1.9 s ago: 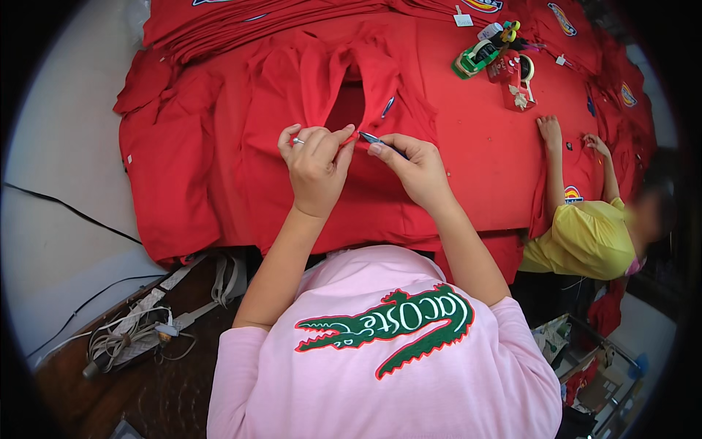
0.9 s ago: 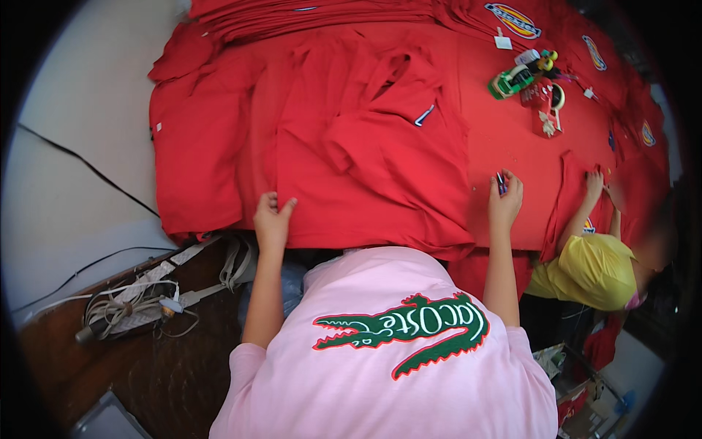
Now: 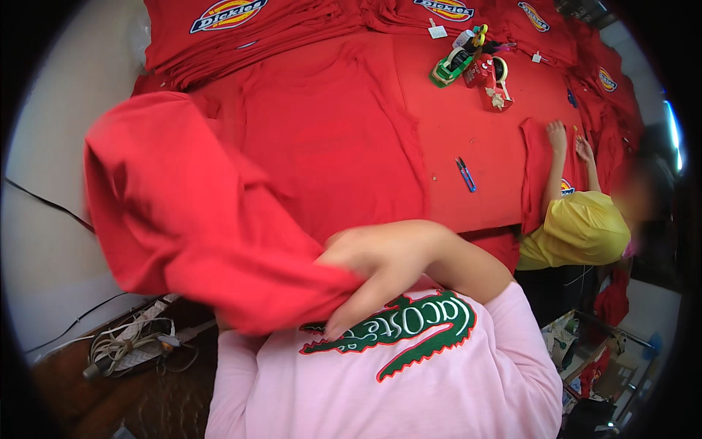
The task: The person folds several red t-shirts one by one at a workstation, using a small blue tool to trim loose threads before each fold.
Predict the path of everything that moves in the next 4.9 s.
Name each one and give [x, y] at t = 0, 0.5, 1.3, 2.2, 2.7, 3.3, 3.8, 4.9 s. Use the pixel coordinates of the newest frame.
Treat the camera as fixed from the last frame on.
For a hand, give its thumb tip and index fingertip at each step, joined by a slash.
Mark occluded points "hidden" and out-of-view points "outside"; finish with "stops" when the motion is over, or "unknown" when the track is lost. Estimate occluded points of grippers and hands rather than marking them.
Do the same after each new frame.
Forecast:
red sleeveless Dickies t-shirt: [203, 219] [335, 155] [337, 202] [327, 161] [325, 152] [324, 155] [331, 155] [330, 152]
left hand: [187, 151]/[209, 111] [277, 157]/[260, 136] [106, 204]/[124, 163] [233, 220]/[235, 229] [332, 194]/[329, 168] [339, 164]/[335, 138] [347, 106]/[344, 87] [350, 107]/[346, 103]
right hand: [338, 338]/[314, 318] [432, 176]/[429, 171] [569, 146]/[550, 121] [423, 192]/[430, 183] [344, 200]/[337, 171] [345, 164]/[339, 139] [360, 103]/[355, 92] [387, 114]/[389, 97]

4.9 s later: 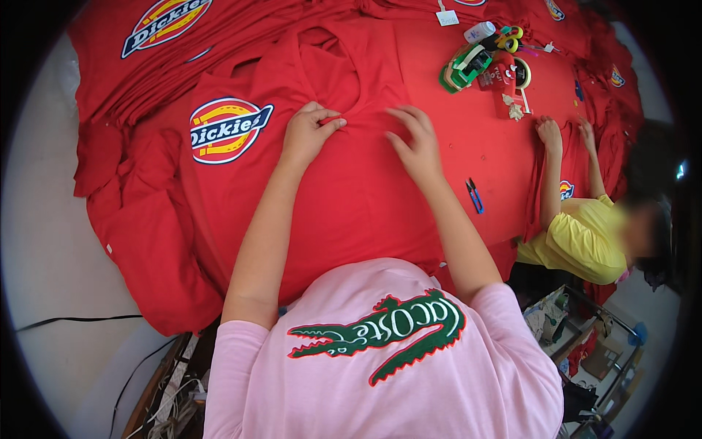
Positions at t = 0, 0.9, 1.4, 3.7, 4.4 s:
red sleeveless Dickies t-shirt: [324, 181] [324, 257] [342, 273] [307, 133] [393, 368]
small blue thread snips: [475, 195] [376, 205] [379, 237] [474, 207] [474, 207]
left hand: [344, 123]/[337, 116] [344, 189]/[340, 188] [336, 218]/[337, 220] unknown
right hand: [390, 134]/[393, 112] [363, 203]/[360, 192] [365, 228]/[360, 214] unknown

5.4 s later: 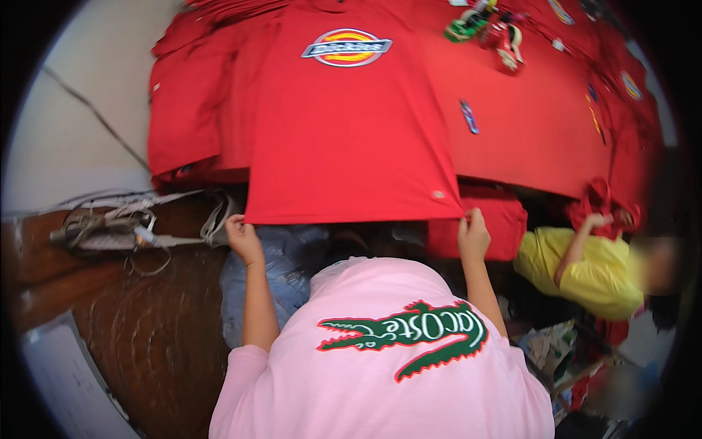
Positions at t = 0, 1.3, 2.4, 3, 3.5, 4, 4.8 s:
red sleeveless Dickies t-shirt: [349, 110] [350, 115] [349, 102] [340, 57] [347, 97] [346, 97] [347, 106]
left hand: [248, 217]/[243, 216] [276, 117]/[260, 97] [288, 29]/[310, 35] outside [278, 14]/[290, 23] [281, 21]/[286, 30] [251, 110]/[249, 105]
right hand: [464, 218]/[469, 218] [432, 101]/[436, 88] [415, 31]/[411, 37] outside [409, 7]/[399, 15] [412, 19]/[418, 24] [421, 68]/[425, 62]

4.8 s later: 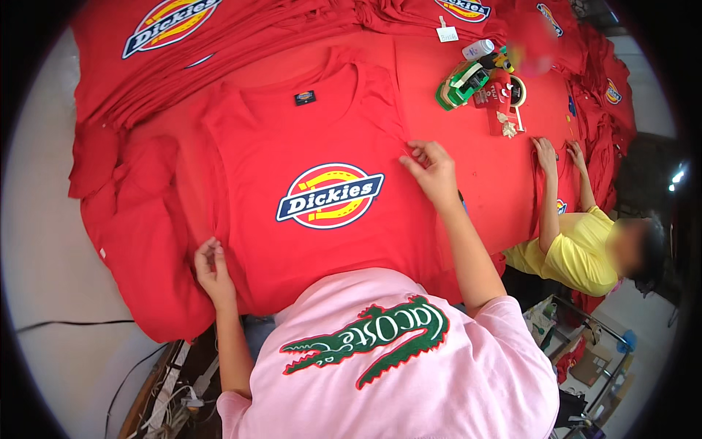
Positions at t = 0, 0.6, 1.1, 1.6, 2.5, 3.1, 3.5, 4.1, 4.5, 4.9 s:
red sleeveless Dickies t-shirt: [329, 219] [329, 219] [337, 218] [322, 233] outside [400, 397] [327, 195] [327, 187] [327, 201] [315, 226]
left hand: [220, 248]/[215, 239] [244, 243]/[228, 232] [233, 242]/[225, 225] [203, 247]/[207, 239] [139, 407]/[130, 420] [223, 413]/[193, 394] [208, 219]/[189, 204] [272, 304]/[265, 303] [281, 304]/[282, 301] [284, 302]/[285, 305]
right hand: [409, 155]/[412, 144] [478, 160]/[467, 165] [436, 188]/[438, 170] [437, 186]/[438, 180] [601, 265]/[612, 270] [550, 292]/[561, 263] [461, 142]/[466, 115] [457, 225]/[463, 224] [406, 228]/[406, 209] [252, 194]/[236, 180]

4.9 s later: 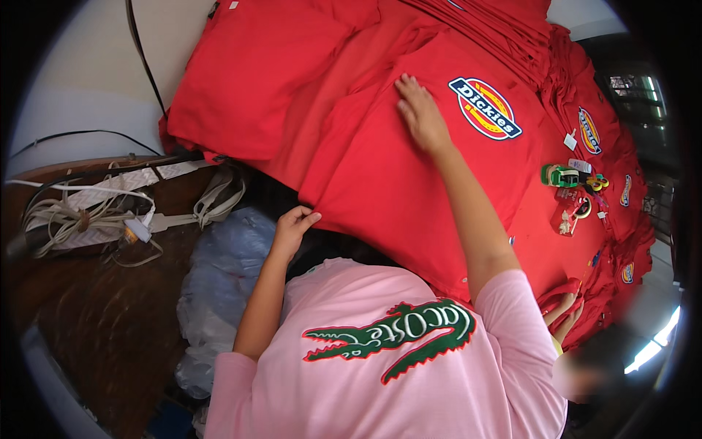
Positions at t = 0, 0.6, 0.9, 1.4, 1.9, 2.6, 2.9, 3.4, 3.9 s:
red sleeveless Dickies t-shirt: [422, 170] [422, 166] [422, 162] [422, 163] [428, 162] [429, 161] [431, 158] [429, 154] [437, 151]
left hand: [318, 216]/[314, 219] [318, 222]/[316, 218] [320, 222]/[319, 223] [317, 221]/[310, 219] [373, 222]/[362, 181] [404, 181]/[398, 137] [406, 177]/[400, 133] [404, 179]/[400, 135] [391, 190]/[388, 150]
right hand: [398, 105]/[396, 85] [389, 66]/[404, 60] [391, 63]/[403, 61] [397, 59]/[403, 48] [383, 152]/[374, 124] [388, 56]/[401, 51] [393, 63]/[409, 58] [386, 59]/[398, 54] [391, 130]/[387, 108]

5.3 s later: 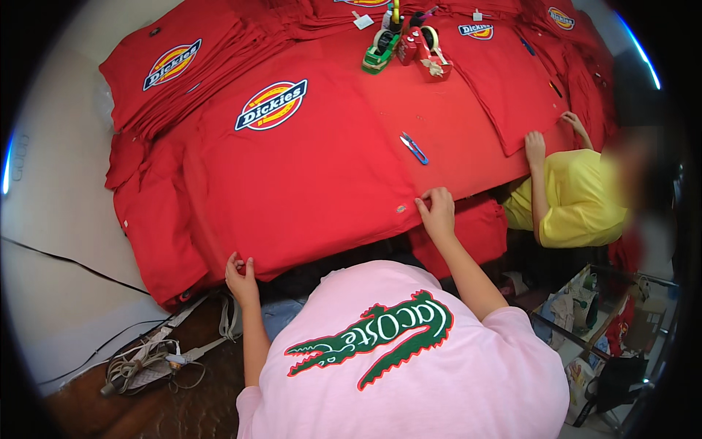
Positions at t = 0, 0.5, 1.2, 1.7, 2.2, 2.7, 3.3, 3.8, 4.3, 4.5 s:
red sleeveless Dickies t-shirt: [302, 170] [289, 177] [299, 175] stops
left hand: [249, 260]/[238, 255] [228, 268]/[223, 266] [350, 92]/[361, 80] [360, 88]/[364, 84] [352, 89]/[359, 85] [319, 169]/[305, 143] [280, 245]/[255, 229] [260, 255]/[247, 246] [255, 282]/[269, 276] [262, 282]/[277, 275]
right hand: [421, 199]/[429, 193] [413, 215]/[420, 210] [399, 239]/[395, 232] [412, 236]/[412, 230] [412, 248]/[412, 242] [417, 205]/[418, 192] [382, 192]/[395, 160] [383, 187]/[380, 169] [215, 156]/[218, 146] [212, 158]/[213, 144]

